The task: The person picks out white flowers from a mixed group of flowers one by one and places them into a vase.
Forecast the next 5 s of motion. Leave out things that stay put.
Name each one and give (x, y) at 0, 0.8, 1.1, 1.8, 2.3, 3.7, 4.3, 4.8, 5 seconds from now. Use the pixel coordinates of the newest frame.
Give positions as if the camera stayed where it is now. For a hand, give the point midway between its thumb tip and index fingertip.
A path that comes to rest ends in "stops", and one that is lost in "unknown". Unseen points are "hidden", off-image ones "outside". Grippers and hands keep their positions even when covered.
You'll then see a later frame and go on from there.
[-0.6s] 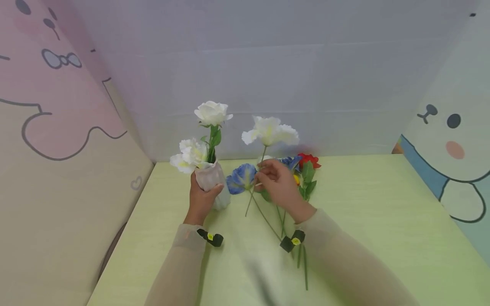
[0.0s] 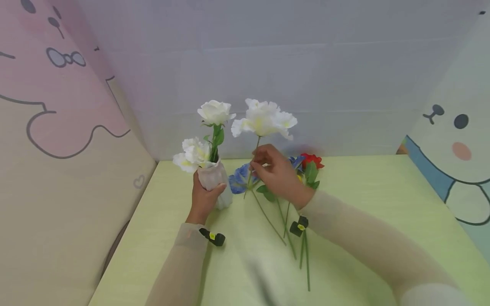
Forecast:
white iris flower with ruffled petals: (263, 120) (269, 90) (270, 82) (269, 87) (257, 94) (238, 114) (230, 124) (225, 132) (223, 136)
right hand: (251, 161) (246, 131) (243, 122) (240, 124) (234, 129) (219, 147) (219, 146) (217, 146) (216, 151)

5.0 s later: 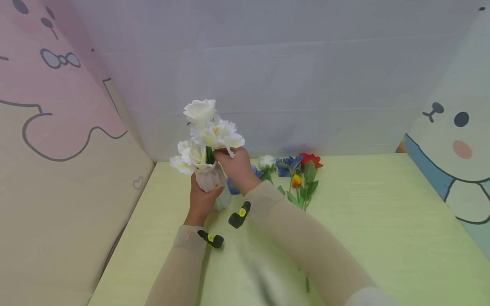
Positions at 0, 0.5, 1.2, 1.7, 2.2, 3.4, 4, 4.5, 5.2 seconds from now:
right hand: (213, 151) (211, 152) (215, 158) (219, 164) (239, 181) (276, 192) (277, 199) (276, 206) (277, 205)

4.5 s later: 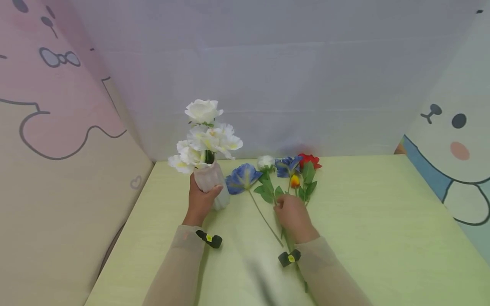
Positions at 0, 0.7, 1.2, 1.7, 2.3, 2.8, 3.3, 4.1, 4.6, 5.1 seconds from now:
white rose with leafy stem: (266, 162) (264, 162) (263, 163) (261, 156) (261, 151) (259, 140) (259, 131) (278, 121) (273, 114) (270, 113)
right hand: (275, 207) (276, 205) (276, 206) (274, 203) (273, 200) (272, 196) (270, 195) (262, 192) (262, 187) (258, 186)

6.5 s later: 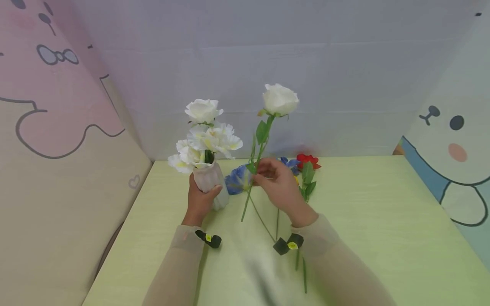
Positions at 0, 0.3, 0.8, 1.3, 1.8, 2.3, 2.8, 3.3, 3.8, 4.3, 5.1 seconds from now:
white rose with leafy stem: (280, 100) (296, 89) (312, 78) (332, 85) (333, 80) (335, 77) (327, 65) (310, 76) (294, 91) (285, 109) (260, 115)
right hand: (253, 172) (255, 160) (254, 146) (254, 141) (252, 135) (253, 130) (247, 124) (239, 131) (229, 140) (224, 147) (214, 154)

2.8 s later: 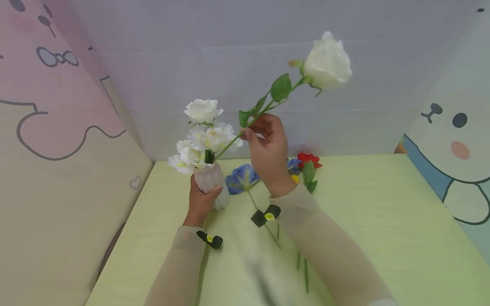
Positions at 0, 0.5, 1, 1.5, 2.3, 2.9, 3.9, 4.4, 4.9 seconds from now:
white rose with leafy stem: (327, 64) (309, 75) (293, 90) (285, 108) (260, 115) (249, 115) (244, 114) (233, 121) (220, 131)
right hand: (247, 124) (238, 131) (229, 140) (224, 147) (214, 154) (216, 152) (218, 146) (213, 153) (209, 161)

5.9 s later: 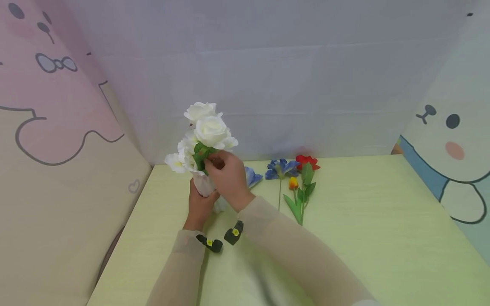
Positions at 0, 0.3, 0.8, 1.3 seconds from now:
right hand: (204, 161) (204, 164) (206, 168) (227, 177)

